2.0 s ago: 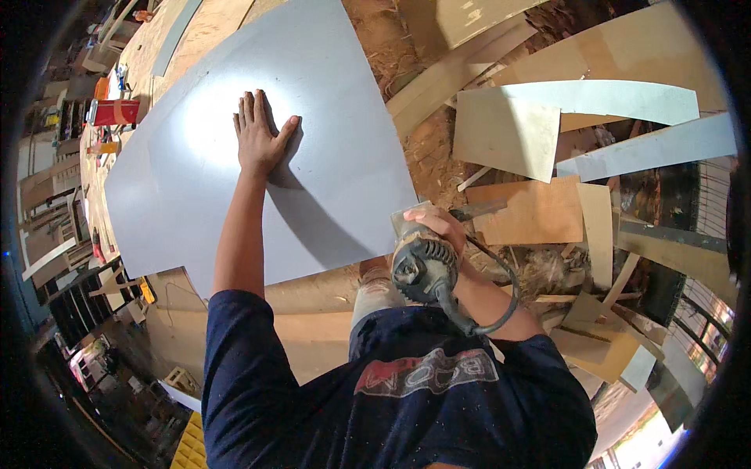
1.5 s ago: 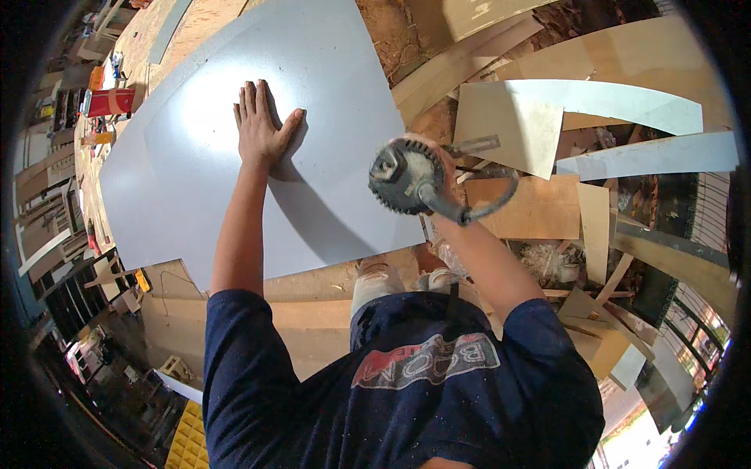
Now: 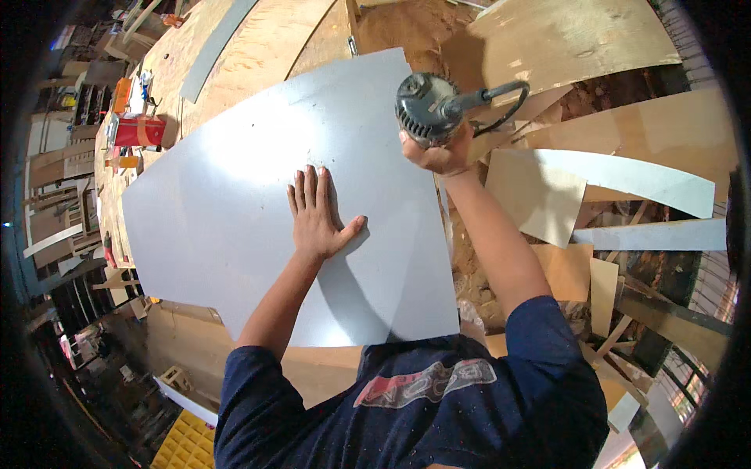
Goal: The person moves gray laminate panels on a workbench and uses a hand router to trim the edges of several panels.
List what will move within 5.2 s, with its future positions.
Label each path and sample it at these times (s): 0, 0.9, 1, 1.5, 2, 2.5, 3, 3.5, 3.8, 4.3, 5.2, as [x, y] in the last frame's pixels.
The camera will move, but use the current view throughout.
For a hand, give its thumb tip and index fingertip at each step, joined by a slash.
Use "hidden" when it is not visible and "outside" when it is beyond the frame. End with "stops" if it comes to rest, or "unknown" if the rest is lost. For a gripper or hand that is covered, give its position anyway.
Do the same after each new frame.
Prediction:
corded hand router: [431, 114] [449, 236] [451, 263] [441, 247] [425, 134] [402, 65] [415, 26] [547, 206] [551, 273] [581, 344] [514, 390]
thin gray laminate strip: hidden hidden hidden hidden hidden hidden hidden [512, 268] [508, 317] [512, 347] hidden
left hand: [364, 215]/[321, 168] [363, 114]/[339, 110] [362, 114]/[339, 111] [361, 113]/[339, 109] [361, 119]/[337, 110] [362, 119]/[336, 108] [362, 121]/[336, 105] [424, 178]/[428, 171] [429, 287]/[443, 276] [502, 361]/[494, 354] [434, 294]/[442, 289]
right hand: [401, 141]/[416, 103] [433, 231]/[446, 200] [433, 253]/[448, 224] [429, 236]/[439, 211] [405, 161]/[434, 122] [392, 98]/[416, 68] [398, 58]/[425, 30] [511, 200]/[530, 181] [522, 262]/[533, 245] [562, 330]/[579, 327] [496, 379]/[513, 365]

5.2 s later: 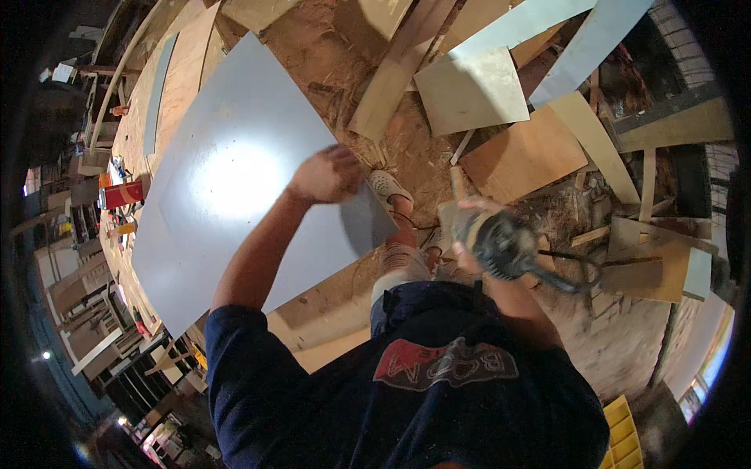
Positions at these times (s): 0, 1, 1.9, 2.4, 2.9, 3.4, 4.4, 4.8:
corded hand router: [495, 240] [361, 205] [266, 54] [245, 38] [306, 144] [401, 259] [517, 218] [525, 229]
shorter gray laminate panel: [258, 182] [271, 187] [281, 185] [286, 190] [287, 188] [265, 189] [270, 206] [256, 188]
left hand: [354, 181]/[357, 171] [247, 113]/[222, 108] [252, 116]/[224, 110] [252, 115]/[224, 109] [250, 112]/[223, 107] [250, 112]/[231, 102] [281, 71]/[281, 67] [374, 216]/[376, 201]
right hand: [459, 234]/[469, 207] [350, 189]/[348, 165] [257, 81]/[265, 52] [239, 56]/[249, 30] [309, 149]/[313, 119] [393, 253]/[391, 219] [474, 220]/[498, 189] [486, 231]/[503, 207]

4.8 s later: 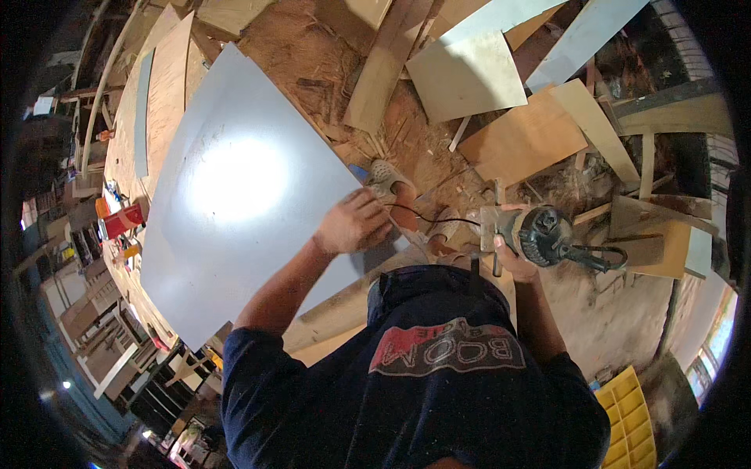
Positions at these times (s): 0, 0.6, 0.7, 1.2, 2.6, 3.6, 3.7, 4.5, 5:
corded hand router: [532, 233] [542, 259] [543, 261] [542, 265] [521, 267] [461, 318] [411, 343] [192, 393] [171, 312]
left hand: [383, 226]/[384, 212] [408, 241]/[408, 238] [407, 237]/[407, 234] [410, 232]/[407, 222] [449, 277]/[453, 261] [367, 324]/[362, 321] [364, 331]/[362, 328] [310, 356]/[311, 353] [338, 363]/[344, 362]
right hand: [494, 237]/[510, 212] [511, 257]/[528, 238] [512, 259]/[528, 239] [507, 260]/[521, 244] [524, 246]/[506, 213] [443, 289]/[452, 268] [411, 311]/[414, 290] [199, 366]/[191, 355] [169, 285]/[171, 282]

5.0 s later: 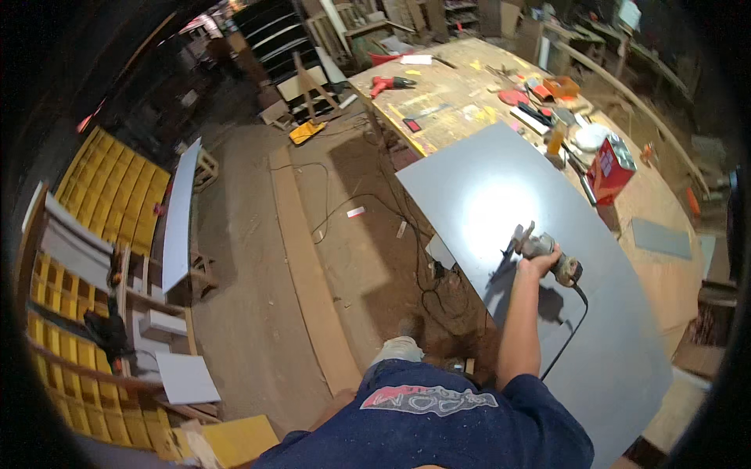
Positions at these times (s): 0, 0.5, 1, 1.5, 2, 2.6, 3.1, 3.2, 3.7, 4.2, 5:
corded hand router: [548, 254] [535, 227] stops
shorter gray laminate panel: [598, 381] [598, 381] [598, 381] [598, 381] [598, 381] [593, 385] [588, 371] [586, 368] [586, 364] [590, 365] [584, 368]
left hand: [360, 394]/[356, 395] [370, 295]/[367, 295] [390, 297]/[389, 293] [423, 326]/[423, 316] [433, 346]/[435, 334] [491, 390]/[491, 361] [496, 379]/[494, 363] [492, 375]/[487, 362] [490, 374]/[488, 369] [512, 394]/[510, 393] [511, 403]/[503, 406]
right hand: [555, 241]/[548, 236] [548, 226]/[542, 222] [546, 325]/[556, 331] [513, 354]/[521, 359] [510, 334]/[514, 334] [545, 398]/[567, 394] [591, 439]/[607, 442] [595, 446]/[609, 449] [584, 424]/[597, 422] [580, 431]/[592, 430] [587, 435]/[594, 436]

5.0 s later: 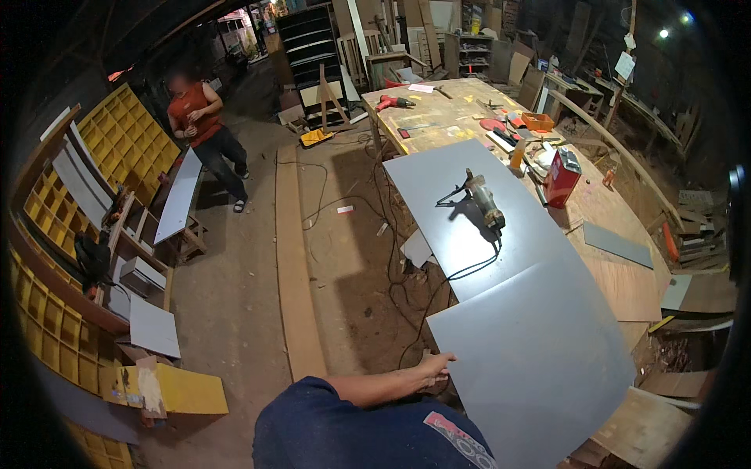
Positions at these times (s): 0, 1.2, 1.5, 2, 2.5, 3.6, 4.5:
shorter gray laminate panel: [534, 352] [531, 361] [537, 369] [534, 374] [528, 366] [556, 375] [566, 314]
left hand: [455, 356]/[448, 361] [463, 382]/[465, 385] [454, 360]/[445, 375] [438, 361]/[437, 365] [452, 401]/[442, 397] [446, 379]/[452, 390] [408, 268]/[426, 262]
right hand: [538, 424]/[546, 429] outside outside [580, 434]/[580, 438] [593, 336]/[600, 338] [640, 343]/[646, 360] [590, 446]/[597, 443]

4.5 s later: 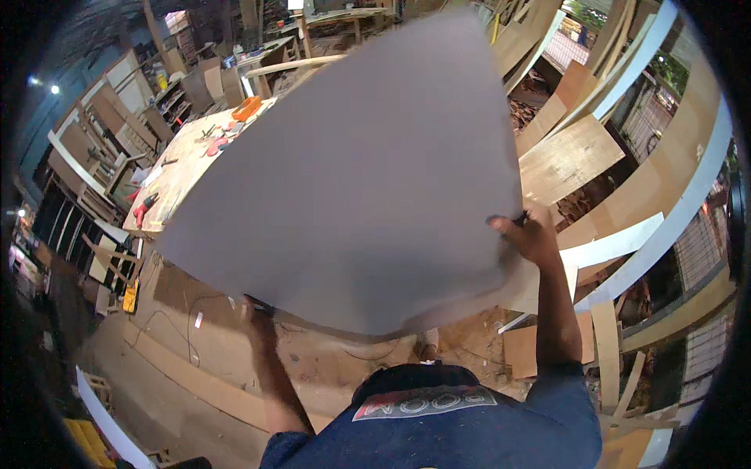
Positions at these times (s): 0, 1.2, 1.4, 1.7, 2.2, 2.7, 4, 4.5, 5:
shorter gray laminate panel: [364, 193] [428, 242] [434, 245] [428, 242] [413, 259] [415, 244] [413, 220] stops
left hand: [242, 299]/[250, 283] [451, 177]/[431, 175] [452, 184]/[432, 181] [435, 190]/[422, 169] [321, 346]/[305, 353] [321, 327]/[326, 327] [321, 280]/[323, 286] [312, 287]/[311, 293] [312, 291]/[310, 297]
right hand: [492, 222]/[499, 214] [448, 330]/[437, 338] [450, 334]/[431, 349] [442, 334]/[439, 347] [518, 331]/[506, 341] [527, 311]/[525, 315] [524, 280]/[520, 284] [526, 278]/[522, 279] [525, 279]/[531, 284]

